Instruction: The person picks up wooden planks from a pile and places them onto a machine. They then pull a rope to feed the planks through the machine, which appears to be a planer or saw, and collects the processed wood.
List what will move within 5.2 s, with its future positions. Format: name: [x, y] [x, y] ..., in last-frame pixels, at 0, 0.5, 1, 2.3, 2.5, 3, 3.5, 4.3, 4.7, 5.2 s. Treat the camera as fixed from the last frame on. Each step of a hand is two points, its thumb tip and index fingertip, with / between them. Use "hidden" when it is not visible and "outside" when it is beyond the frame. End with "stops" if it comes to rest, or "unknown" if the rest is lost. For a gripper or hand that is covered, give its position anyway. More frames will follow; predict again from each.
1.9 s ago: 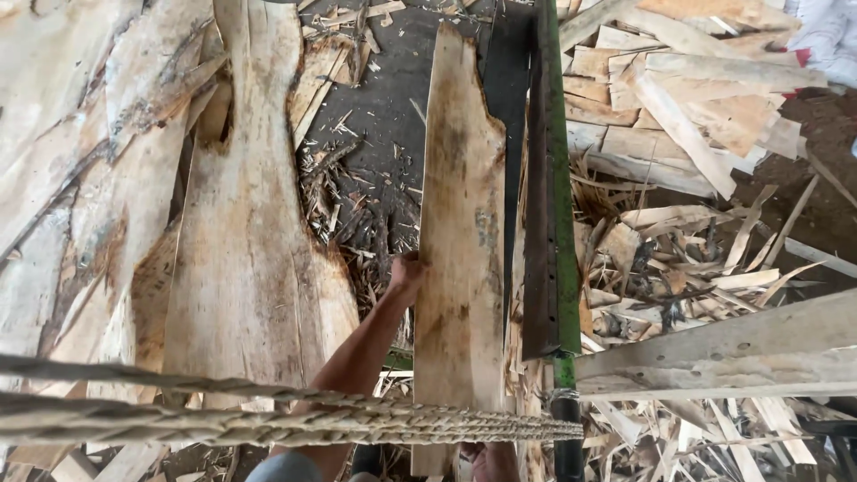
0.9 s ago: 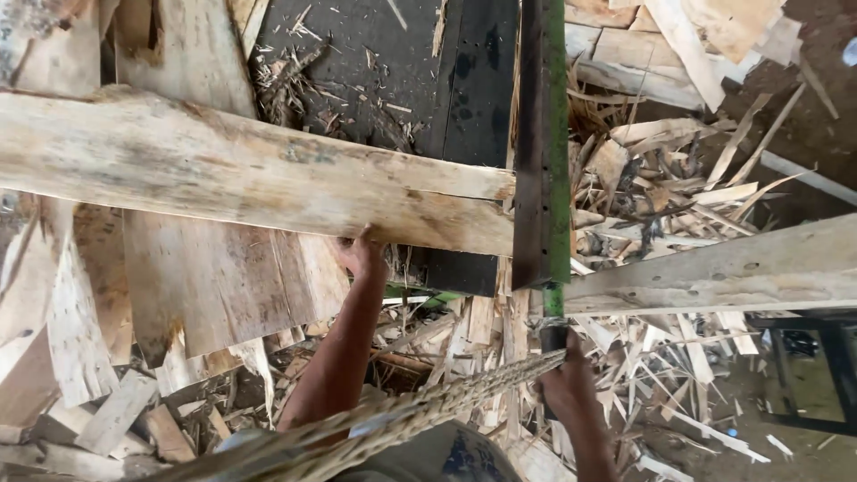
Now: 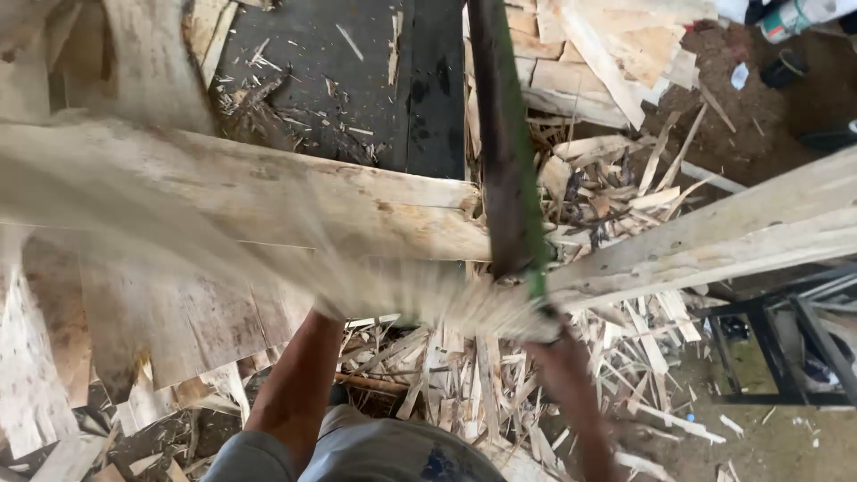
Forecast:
narrow wood veneer sheet: [234, 191] [201, 194] [264, 231] [181, 122] [132, 227] [178, 215] [183, 201] [232, 184] [214, 189] [195, 208]
green cutter blade lever: [509, 161] [496, 166] [480, 158] [480, 158] [480, 158] [480, 158] [492, 171] [523, 179] [495, 189] [491, 177]
left hand: [344, 236]/[333, 238] [342, 241]/[340, 235] [275, 289]/[275, 277] outside [17, 333]/[21, 315] [236, 229]/[240, 229] [207, 227]/[200, 222] [224, 224]/[216, 216] [233, 225]/[223, 217] [203, 229]/[199, 216]
right hand: [515, 336]/[531, 312] [506, 348]/[511, 337] [483, 357]/[473, 343] [371, 364]/[369, 355] [403, 359]/[397, 353] [556, 378]/[524, 361] [504, 353]/[518, 331] [533, 345]/[533, 333] [497, 357]/[499, 353] [476, 369]/[493, 335]

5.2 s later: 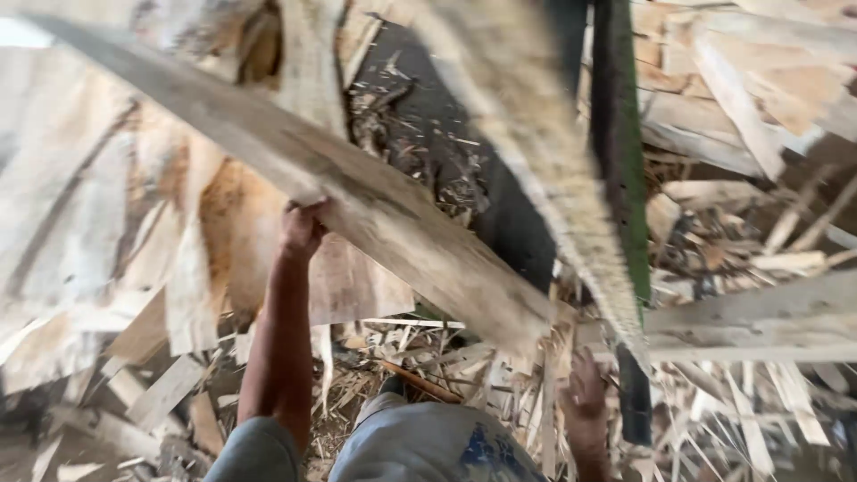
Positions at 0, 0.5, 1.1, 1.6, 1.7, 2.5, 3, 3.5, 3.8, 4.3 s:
narrow wood veneer sheet: [321, 181] [420, 166] [519, 174] [516, 170] [520, 170] [520, 155] [519, 155] [519, 145] [509, 169] [493, 184]
green cutter blade lever: [620, 174] [620, 174] [620, 174] [599, 161] [599, 159] [596, 160] [586, 169] [591, 163] [588, 166] [584, 188]
left hand: [324, 199]/[323, 188] [394, 156]/[394, 153] [478, 322]/[480, 316] [503, 307]/[494, 303] [506, 302]/[496, 297] [509, 282]/[501, 275] [499, 276]/[491, 267] [487, 274]/[492, 270] [487, 328]/[490, 327] [460, 349]/[471, 345]
right hand: [554, 370]/[574, 343] [492, 376]/[494, 357] [519, 340]/[521, 330] [598, 371]/[593, 348] [583, 373]/[592, 349] [586, 371]/[605, 348] [557, 366]/[571, 349] [562, 369]/[577, 352] [567, 373]/[588, 355] [584, 359]/[587, 346]

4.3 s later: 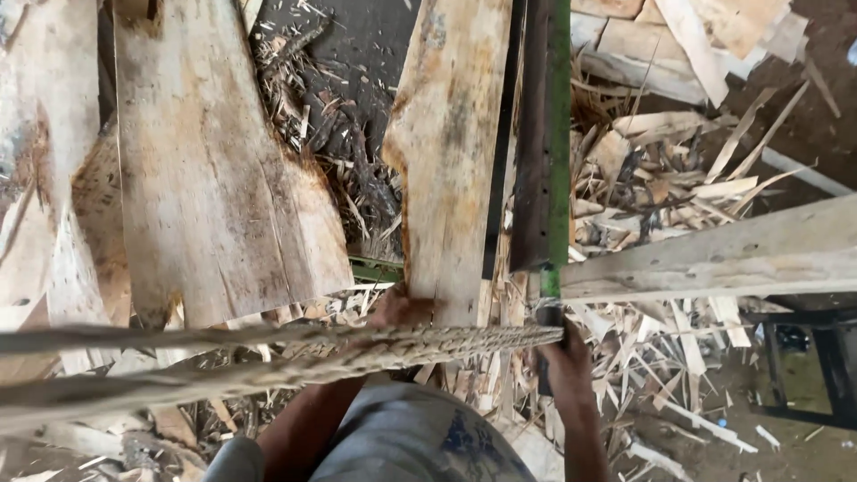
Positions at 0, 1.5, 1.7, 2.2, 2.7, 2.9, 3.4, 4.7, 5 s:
narrow wood veneer sheet: [450, 145] [447, 129] [455, 116] [472, 141] [459, 156] [456, 155] [479, 152] [471, 155] [476, 143]
green cutter blade lever: [542, 154] [558, 125] [558, 125] [558, 125] [558, 125] [558, 125] [558, 133] [547, 137] [550, 142]
left hand: [417, 324]/[430, 318] [412, 289]/[415, 275] [432, 309]/[433, 300] [446, 339]/[431, 292] [402, 307]/[411, 291] [389, 291]/[405, 281] [408, 307]/[427, 298] [422, 316]/[422, 295] [425, 295]/[428, 282]
right hand: [539, 335]/[543, 320] [456, 342]/[478, 316] [425, 297]/[441, 282] [473, 295]/[474, 290] [467, 314]/[468, 308] [549, 346]/[526, 334] [535, 361]/[558, 326] [533, 362]/[547, 329] [540, 359]/[554, 330]

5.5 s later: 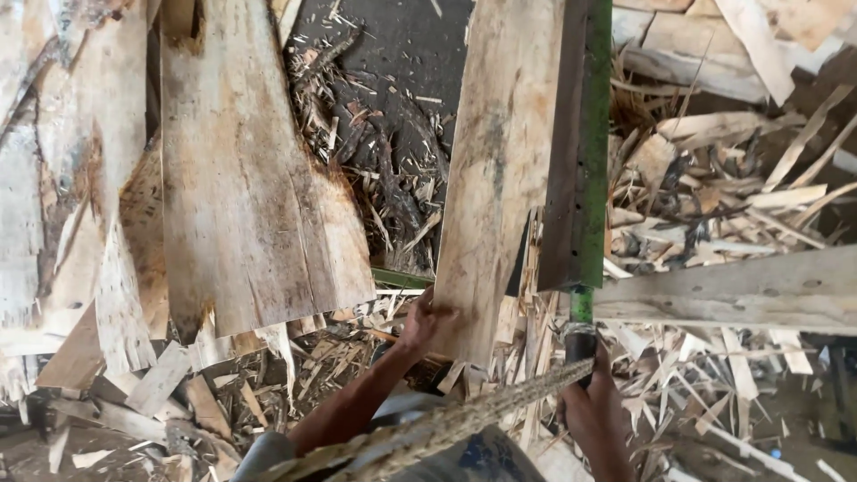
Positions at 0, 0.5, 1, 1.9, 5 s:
narrow wood veneer sheet: [498, 161] [500, 161] [501, 165] [494, 172] outside
green cutter blade lever: [578, 161] [594, 162] [597, 173] [591, 181] hidden
left hand: [447, 299]/[454, 295] [426, 316]/[446, 287] [431, 305]/[447, 288] [452, 305]/[447, 289] outside
right hand: [566, 374]/[589, 336] [559, 375]/[583, 340] [554, 366]/[581, 335] [558, 366]/[577, 346] [253, 308]/[262, 282]

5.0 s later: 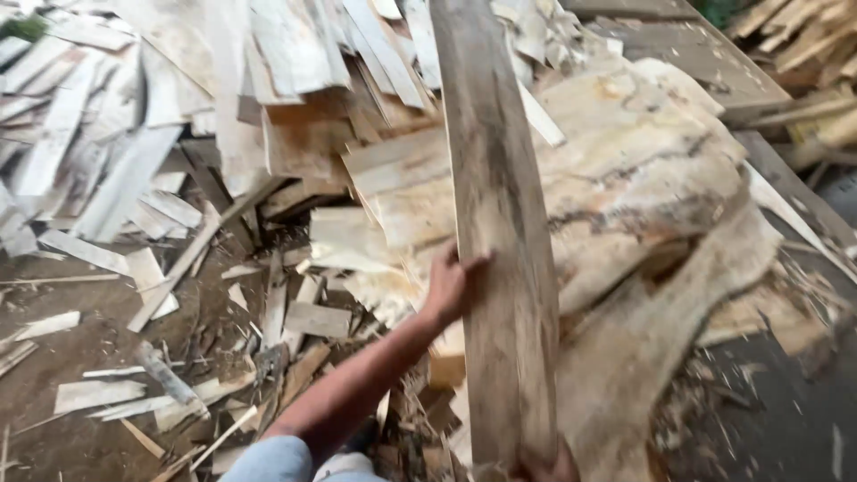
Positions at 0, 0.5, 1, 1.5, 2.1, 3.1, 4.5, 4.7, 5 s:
wide notched wood veneer sheet: [643, 341] [643, 341] [643, 341] [626, 348] [624, 358] [731, 473] outside outside outside
left hand: [485, 255]/[481, 236] [446, 333]/[449, 338] [463, 335]/[470, 320] [524, 406]/[533, 366] [526, 403]/[531, 354] outside outside/[516, 479] outside outside
right hand: [523, 441]/[532, 428] [440, 319]/[435, 308] outside/[517, 480] outside/[547, 480] [505, 478]/[531, 462] outside unknown

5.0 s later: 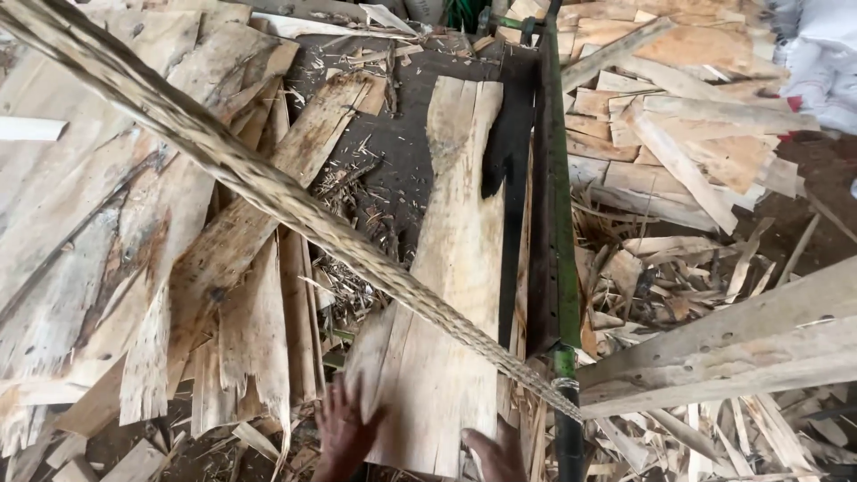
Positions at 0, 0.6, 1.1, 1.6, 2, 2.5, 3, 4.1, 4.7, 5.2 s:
wide notched wood veneer sheet: [449, 281] [486, 238] [469, 270] [472, 276] [474, 280] [484, 265] [483, 250] [488, 232] [484, 226] [464, 237]
green cutter blade lever: [553, 221] [553, 221] [553, 221] [553, 221] [558, 213] [554, 214] [546, 214] [544, 224] [537, 230] [552, 225]
left hand: [390, 406]/[359, 367] [449, 342]/[475, 357] [413, 353]/[412, 348] [410, 384]/[399, 347] [415, 380]/[409, 344] [424, 379]/[407, 346] [425, 377]/[415, 341] [440, 319]/[443, 296] [441, 310]/[441, 288] [407, 332]/[391, 295]
right hand: [469, 431]/[476, 408] [434, 417]/[442, 388] [415, 419]/[428, 389] [598, 428]/[565, 415] [562, 425]/[565, 421] [560, 420]/[577, 396] [561, 424]/[578, 397] [540, 415]/[563, 399] [514, 419]/[531, 406] [546, 410]/[560, 402]

